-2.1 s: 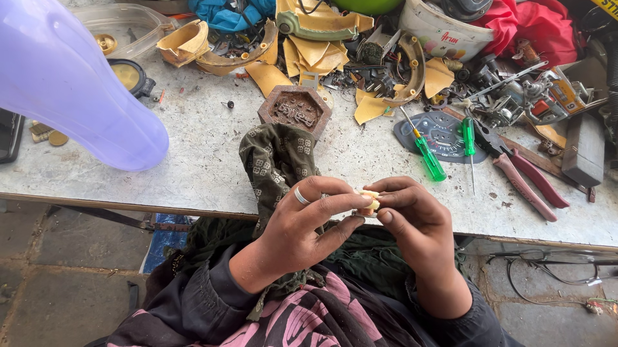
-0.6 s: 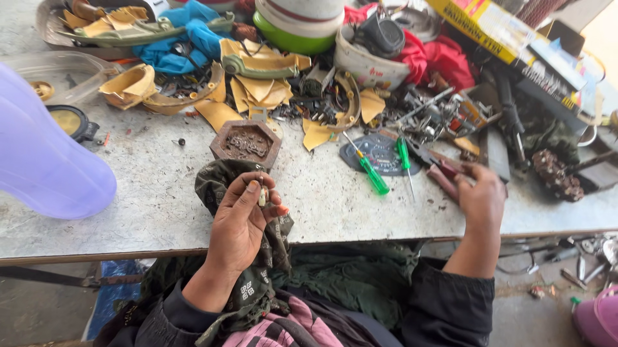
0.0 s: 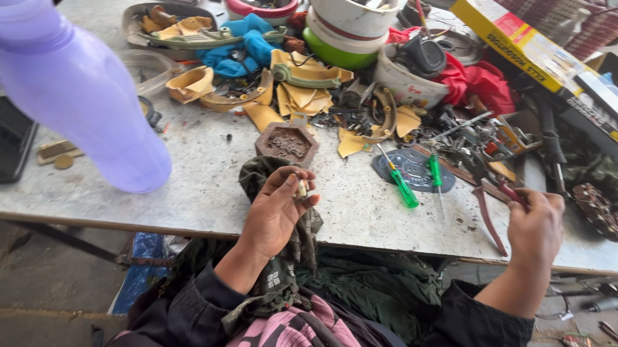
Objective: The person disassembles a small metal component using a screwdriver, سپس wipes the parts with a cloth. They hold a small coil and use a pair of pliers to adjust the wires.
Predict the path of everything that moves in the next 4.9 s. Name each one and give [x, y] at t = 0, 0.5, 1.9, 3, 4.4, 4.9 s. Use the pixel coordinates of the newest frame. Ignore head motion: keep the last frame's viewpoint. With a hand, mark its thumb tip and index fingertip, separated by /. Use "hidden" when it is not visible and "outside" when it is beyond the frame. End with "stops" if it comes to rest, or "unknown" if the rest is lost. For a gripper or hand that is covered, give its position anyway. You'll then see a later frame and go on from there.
small copper coil on white bobbin: [300, 189] [303, 187] [337, 213] [343, 224] [347, 215] [347, 224]
pliers with pink-red handles: [491, 195] [502, 167] [349, 264] [353, 267] [363, 266] [363, 271]
left hand: [290, 177]/[299, 174] [286, 174]/[307, 159] [321, 196]/[335, 184] [328, 206]/[341, 219] [344, 230]/[350, 188] [355, 235]/[350, 222]
right hand: [510, 202]/[516, 195] [502, 188]/[506, 181] [334, 282]/[360, 250] [330, 314]/[366, 250] [348, 309]/[352, 262] [343, 301]/[358, 260]

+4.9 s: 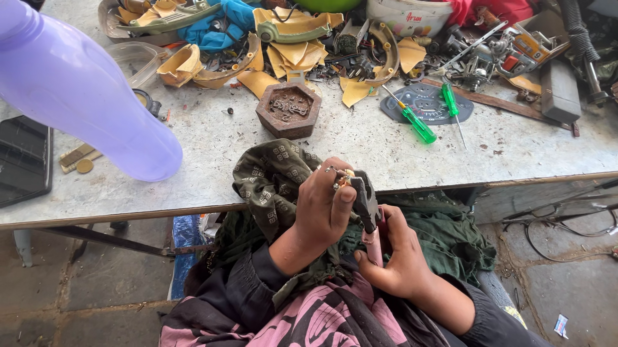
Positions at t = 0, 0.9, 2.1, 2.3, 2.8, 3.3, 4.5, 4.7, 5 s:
small copper coil on white bobbin: [345, 178] [338, 179] [339, 175] [338, 170] [345, 170] [365, 176] [378, 200] [379, 203] [384, 208]
pliers with pink-red handles: [371, 222] [369, 226] [384, 205] [407, 174] [487, 134] stops
left hand: [352, 188]/[349, 176] [348, 185]/[338, 176] [323, 171]/[353, 179] [324, 169]/[351, 169] [330, 169]/[353, 156] [346, 175]/[358, 164] [376, 215]/[390, 180] [378, 221]/[392, 183] [382, 226]/[390, 188]
right hand: [360, 256]/[368, 213] [369, 277]/[355, 236] [372, 239]/[375, 205] [401, 201]/[417, 169] [477, 144]/[502, 129] [406, 190]/[414, 171] [398, 211]/[386, 201] [397, 215]/[392, 205] [403, 214]/[403, 208]

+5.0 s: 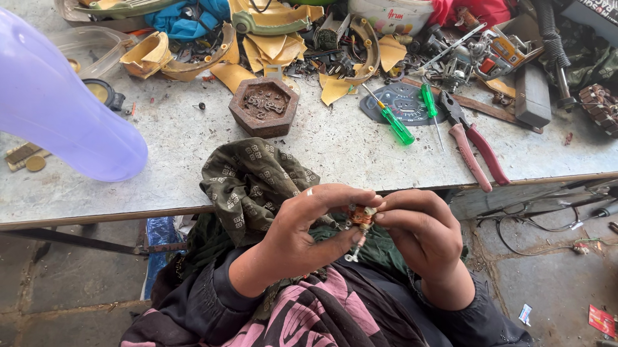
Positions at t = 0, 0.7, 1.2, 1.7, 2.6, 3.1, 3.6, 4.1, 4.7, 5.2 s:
small copper coil on white bobbin: [363, 214] [355, 202] [346, 202] [356, 209] [374, 207] [361, 203] [364, 202] [360, 200] [368, 202] [367, 201]
left hand: [360, 233]/[369, 195] [343, 195]/[358, 181] [334, 183]/[350, 185] [347, 196]/[351, 191] [371, 227]/[363, 193] [370, 225]/[361, 192] [366, 221]/[365, 187] [365, 218]/[367, 185] [363, 211]/[378, 189] [363, 220]/[374, 181]
right hand: [382, 219]/[382, 214] [405, 212]/[400, 207] [365, 216]/[372, 200] [365, 212]/[372, 204] [392, 207]/[387, 204] [385, 219]/[388, 185] [378, 216]/[382, 185] [374, 213]/[382, 183] [384, 208]/[385, 194] [381, 217]/[388, 206]

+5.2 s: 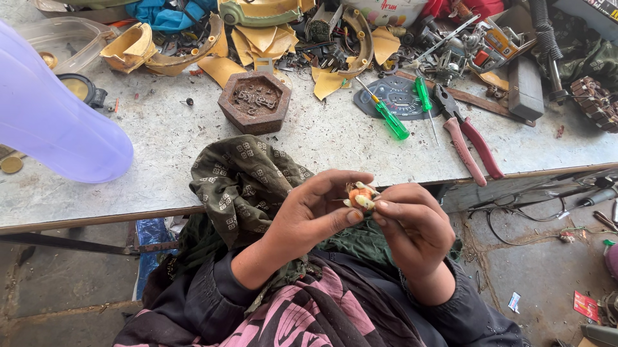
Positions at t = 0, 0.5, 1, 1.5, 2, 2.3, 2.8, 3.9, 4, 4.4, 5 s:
small copper coil on white bobbin: [361, 198] [340, 192] [297, 176] [243, 159] [250, 155] [286, 156] [330, 173] [342, 183] [344, 186] [343, 193] [330, 180]
pliers with pink-red handles: [463, 131] [463, 131] [453, 127] [451, 131] [442, 148] [387, 192] [350, 226] [341, 224] [341, 226] [343, 230] [350, 223]
left hand: [357, 217]/[368, 177] [346, 212]/[344, 176] [295, 182]/[304, 160] [243, 143]/[264, 150] [265, 140]/[272, 171] [273, 154]/[300, 147] [313, 163]/[341, 159] [328, 177]/[355, 167] [330, 180]/[355, 170] [328, 189]/[354, 185] [315, 174]/[341, 162]
right hand: [376, 214]/[382, 203] [364, 208]/[368, 188] [464, 140]/[477, 127] [462, 142]/[470, 140] [440, 174]/[453, 155] [364, 230]/[388, 183] [329, 255]/[370, 206] [331, 261]/[362, 201] [324, 276]/[358, 202] [315, 275]/[352, 207] [341, 249]/[347, 210]

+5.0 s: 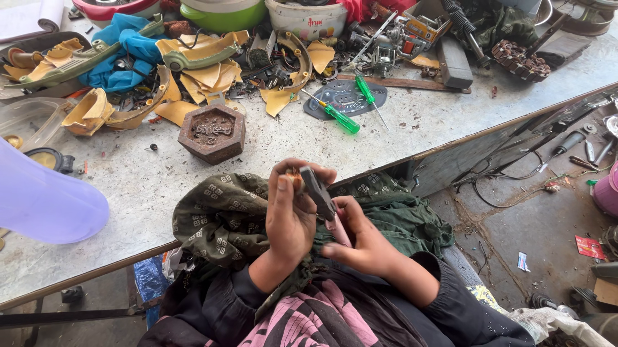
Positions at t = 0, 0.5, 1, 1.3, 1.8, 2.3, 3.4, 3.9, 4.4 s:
small copper coil on white bobbin: [295, 180] [297, 176] [308, 176] [307, 178] [317, 190] [300, 190] hidden hidden hidden
pliers with pink-red handles: [330, 217] [325, 217] [327, 217] [327, 219] [323, 234] [310, 231] [283, 190] hidden hidden
left hand: [278, 178]/[300, 161] [284, 172]/[304, 154] [289, 173]/[302, 140] [294, 177]/[305, 139] [305, 195]/[317, 159] [287, 194]/[289, 157] [265, 164]/[278, 151] [461, 275]/[463, 264] [509, 328]/[508, 315]
right hand: [329, 243]/[326, 206] [326, 257]/[328, 204] [321, 256]/[336, 200] [321, 257]/[336, 198] [318, 286]/[326, 202] [310, 276]/[315, 207] [303, 230]/[295, 202] [285, 219]/[283, 189] [273, 234]/[269, 199]

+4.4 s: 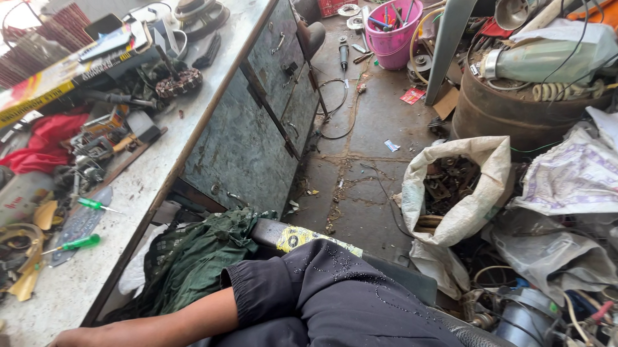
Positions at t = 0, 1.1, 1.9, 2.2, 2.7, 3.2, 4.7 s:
pliers with pink-red handles: hidden outside outside outside outside outside [119, 336]
left hand: [274, 250]/[284, 238] outside outside outside outside outside outside

